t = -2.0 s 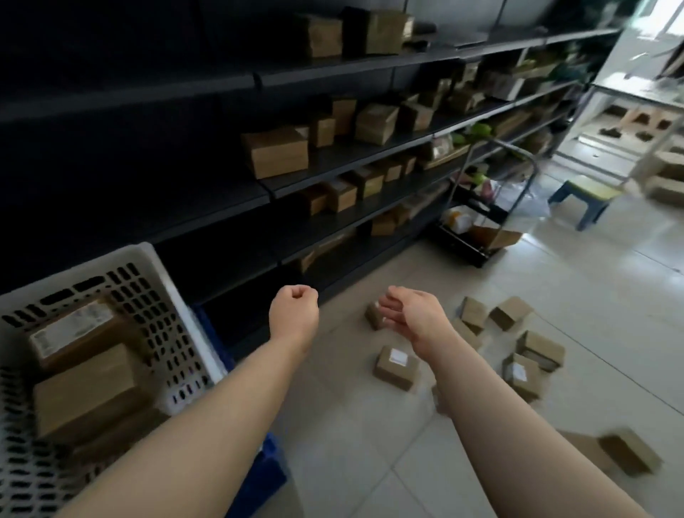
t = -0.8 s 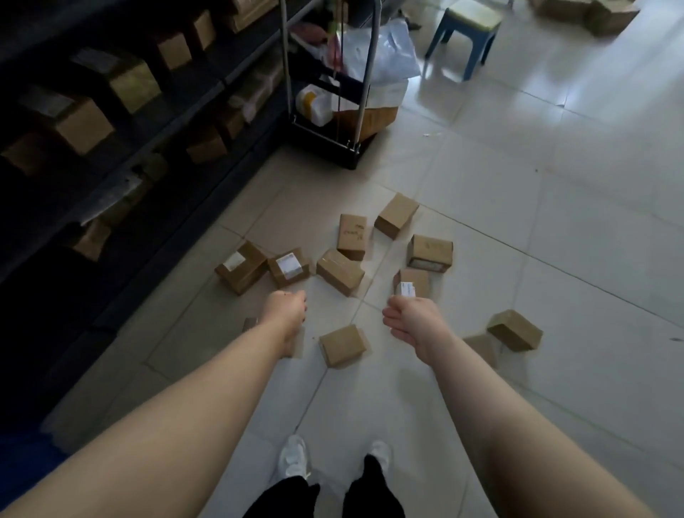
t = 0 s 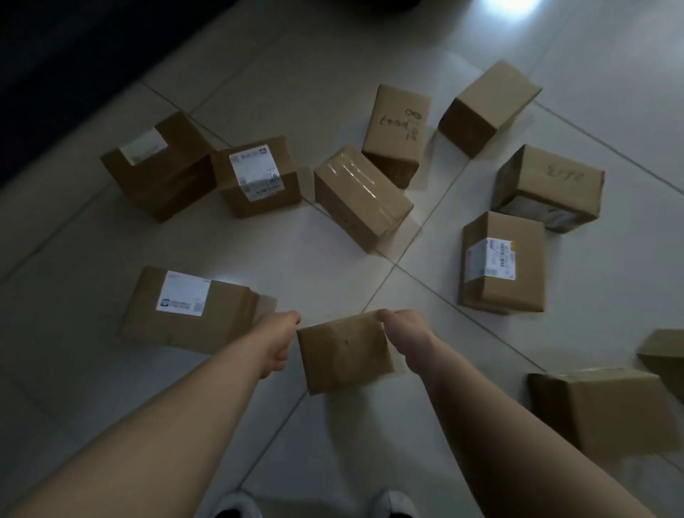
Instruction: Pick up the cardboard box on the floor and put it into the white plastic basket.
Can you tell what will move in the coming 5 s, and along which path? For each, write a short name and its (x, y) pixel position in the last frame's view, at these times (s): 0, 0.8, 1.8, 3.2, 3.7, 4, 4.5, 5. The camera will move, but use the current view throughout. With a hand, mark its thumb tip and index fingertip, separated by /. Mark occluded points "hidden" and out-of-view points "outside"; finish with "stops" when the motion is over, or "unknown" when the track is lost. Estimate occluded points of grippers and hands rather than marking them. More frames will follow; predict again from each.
small taped cardboard box with side label: (344, 351) (306, 251) (311, 269) (316, 290) (301, 260) (171, 244) hidden hidden
cardboard box with white and yellow shipping label: (256, 176) (256, 176) (258, 178) (305, 256) (266, 197) outside hidden hidden
left hand: (297, 321)/(292, 327) (260, 242)/(268, 249) (234, 207)/(230, 187) (292, 248)/(293, 255) (246, 200)/(257, 211) outside unknown
right hand: (380, 313)/(380, 326) (342, 236)/(340, 242) (293, 201)/(284, 181) (335, 245)/(332, 259) (311, 185)/(308, 200) outside unknown

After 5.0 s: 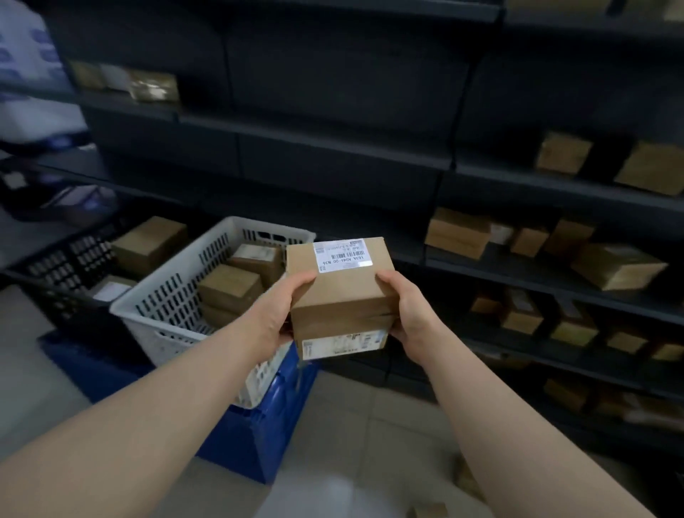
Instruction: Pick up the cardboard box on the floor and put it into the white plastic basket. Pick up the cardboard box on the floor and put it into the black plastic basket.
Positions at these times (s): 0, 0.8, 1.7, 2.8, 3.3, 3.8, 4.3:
small taped cardboard box with side label: (342, 339) (204, 314) hidden hidden hidden hidden hidden
cardboard box with white and yellow shipping label: (341, 279) (182, 249) (195, 298) (197, 305) stops
left hand: (318, 273)/(320, 285) (180, 253)/(188, 262) (189, 300)/(196, 308) (291, 278)/(300, 281) outside outside outside
right hand: (380, 271)/(370, 282) (215, 261)/(220, 267) (212, 317)/(215, 321) (321, 331)/(319, 330) outside outside outside

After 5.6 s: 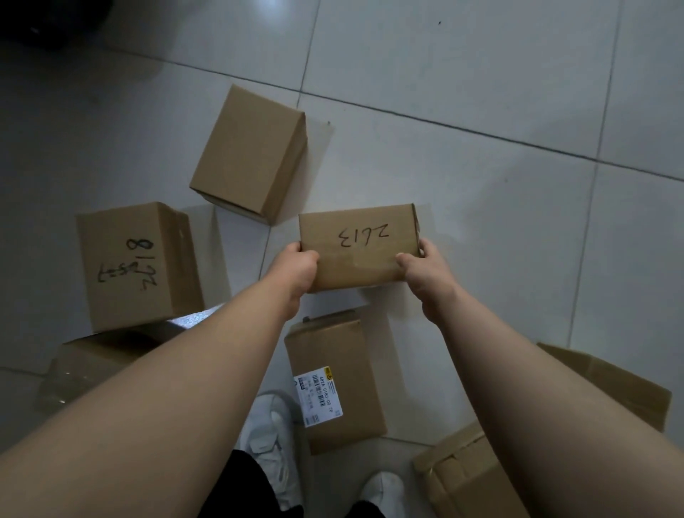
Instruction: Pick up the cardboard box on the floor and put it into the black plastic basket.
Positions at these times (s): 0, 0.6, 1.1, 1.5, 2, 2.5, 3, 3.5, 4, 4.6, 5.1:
cardboard box marked 2613: (358, 247) (74, 99) hidden hidden hidden hidden hidden hidden hidden hidden hidden
left hand: (314, 255)/(317, 245) outside unknown
right hand: (399, 259)/(398, 242) (275, 61)/outside unknown

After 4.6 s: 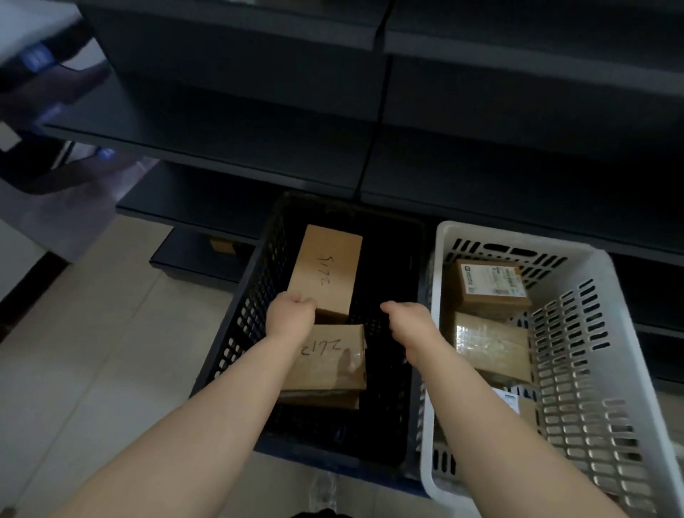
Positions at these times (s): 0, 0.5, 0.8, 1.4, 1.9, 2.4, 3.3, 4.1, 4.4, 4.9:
left hand: (310, 298)/(300, 289) (500, 307)/(509, 309) outside outside outside outside outside outside outside outside
right hand: (382, 303)/(395, 317) (570, 332)/(567, 340) outside unknown

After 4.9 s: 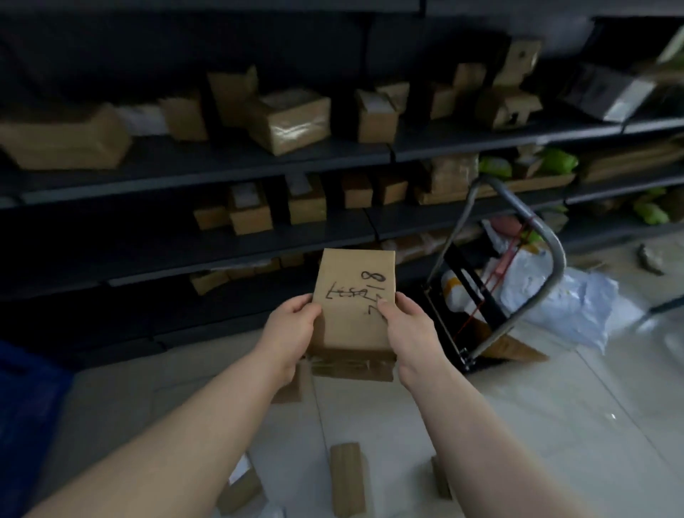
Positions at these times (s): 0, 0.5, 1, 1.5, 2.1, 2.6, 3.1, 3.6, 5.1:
cardboard box marked 2618 with crossed-out number: (355, 310) outside hidden hidden outside outside outside outside outside
left hand: (318, 299)/(317, 289) outside unknown
right hand: (382, 297)/(386, 289) outside unknown

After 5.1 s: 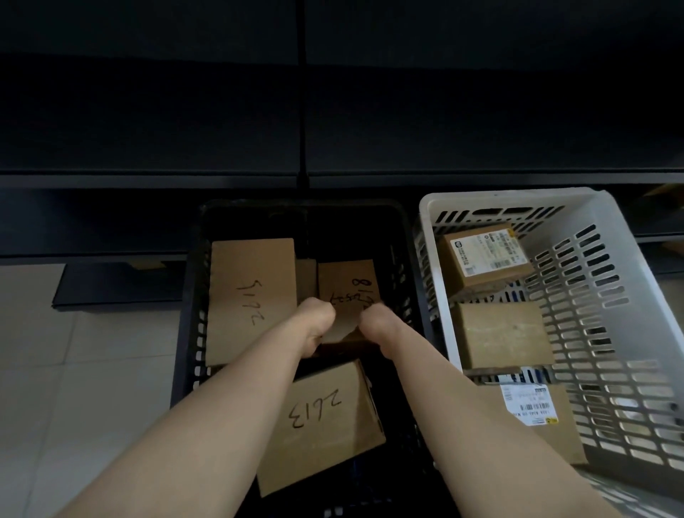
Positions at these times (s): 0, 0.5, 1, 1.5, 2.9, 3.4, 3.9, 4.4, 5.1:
cardboard box marked 2618 with crossed-out number: (348, 297) (351, 317) (373, 363) hidden hidden hidden hidden hidden hidden
left hand: (325, 314)/(321, 310) (329, 313)/(326, 312) (384, 291)/(392, 291) outside unknown
right hand: (365, 319)/(357, 328) (365, 319)/(358, 308) (452, 314)/(454, 287) outside outside outside outside outside outside

